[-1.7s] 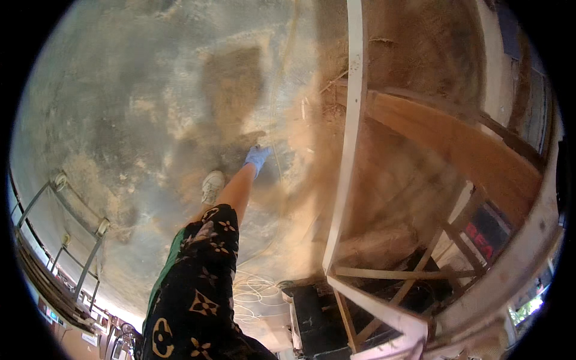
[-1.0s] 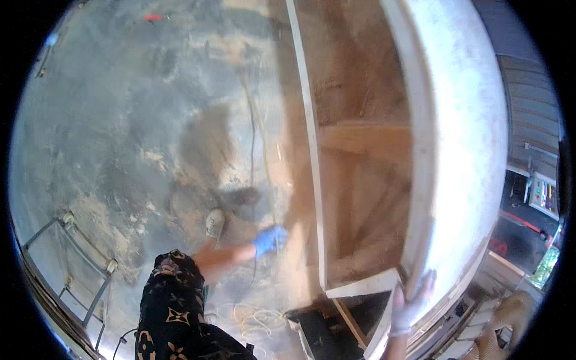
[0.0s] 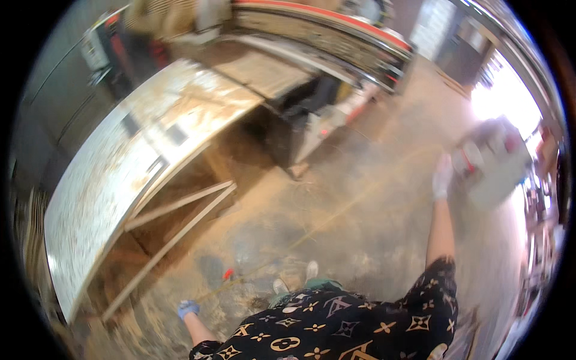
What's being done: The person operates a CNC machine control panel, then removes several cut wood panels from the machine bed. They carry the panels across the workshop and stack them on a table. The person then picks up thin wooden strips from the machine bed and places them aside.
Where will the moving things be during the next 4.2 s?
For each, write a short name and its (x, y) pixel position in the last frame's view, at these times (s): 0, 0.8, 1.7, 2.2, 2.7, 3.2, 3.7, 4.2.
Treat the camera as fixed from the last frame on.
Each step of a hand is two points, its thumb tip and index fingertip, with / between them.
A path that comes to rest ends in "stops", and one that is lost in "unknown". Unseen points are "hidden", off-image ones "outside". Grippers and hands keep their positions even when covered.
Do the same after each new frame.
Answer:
orange air blow gun: (228, 274) (332, 198) (479, 163) (459, 133) (471, 95) (445, 66) (415, 48) (387, 30)
long yellowish air hose: (301, 241) (345, 201) (465, 151) (447, 120) (453, 89) (435, 69) (417, 58) (400, 48)
left hand: (180, 299)/(183, 296) (339, 146)/(341, 150) (464, 145)/(462, 150) (441, 108)/(440, 110) (444, 89)/(443, 91) (429, 71)/(428, 72) (414, 58)/(412, 59) (409, 59)/(408, 60)
right hand: (438, 158)/(436, 159) (448, 240)/(443, 241) (475, 155)/(469, 154) (460, 134)/(460, 134) (470, 93)/(467, 93) (444, 65)/(443, 65) (413, 47)/(413, 49) (386, 30)/(386, 31)

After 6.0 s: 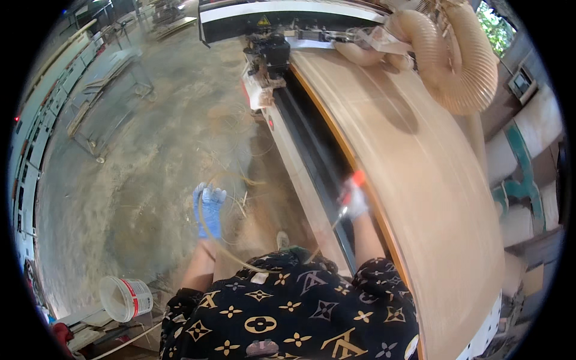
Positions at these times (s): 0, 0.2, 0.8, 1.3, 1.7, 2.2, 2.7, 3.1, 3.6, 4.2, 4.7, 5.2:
orange air blow gun: (355, 184) (348, 131) (311, 75) (359, 103) (319, 69) (252, 97) (223, 55) (239, 38) (253, 32) (294, 30) (324, 38) (334, 33)
long yellowish air hose: (248, 265) (253, 227) (207, 154) (225, 109) (201, 91) (170, 84) (152, 66) (168, 52) (181, 45) (214, 41) (245, 37) (253, 32)
left hand: (209, 191)/(206, 186) (204, 161)/(199, 156) (176, 106)/(173, 105) (195, 75)/(192, 70) (197, 65)/(195, 62) (169, 46)/(169, 46) (164, 35)/(166, 33) (176, 31)/(177, 30) (187, 28)/(188, 27) (213, 30)/(213, 29) (225, 34)/(226, 32) (230, 33)/(231, 31)
right hand: (353, 178)/(350, 185) (347, 127)/(344, 134) (308, 70)/(306, 76) (360, 97)/(351, 99) (316, 65)/(313, 70) (255, 92)/(249, 92) (225, 51)/(223, 55) (237, 36)/(236, 40) (252, 30)/(251, 35) (293, 27)/(292, 32) (325, 35)/(321, 40) (334, 31)/(331, 35)

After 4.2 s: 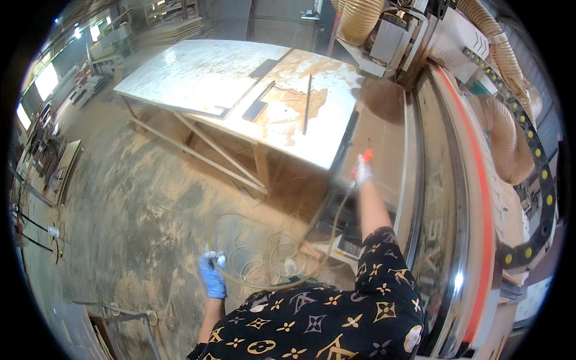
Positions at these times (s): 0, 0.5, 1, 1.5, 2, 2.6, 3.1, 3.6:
orange air blow gun: (365, 159) (399, 149) (397, 129) (373, 125) (370, 107) stops
long yellowish air hose: (270, 287) (321, 235) (323, 214) (325, 225) (304, 217) (314, 198) (316, 198) (311, 207)
left hand: (216, 257)/(211, 255) (261, 252)/(255, 245) (276, 246)/(270, 239) (265, 253)/(257, 244) (265, 253)/(256, 239) (265, 249)/(257, 236) (264, 250)/(260, 240) (255, 256)/(251, 245)
right hand: (359, 154)/(357, 162) (394, 142)/(391, 150) (392, 124)/(390, 132) (366, 124)/(368, 132) (364, 107)/(367, 116) (370, 103)/(372, 114) (371, 105)/(371, 115) (369, 108)/(369, 117)

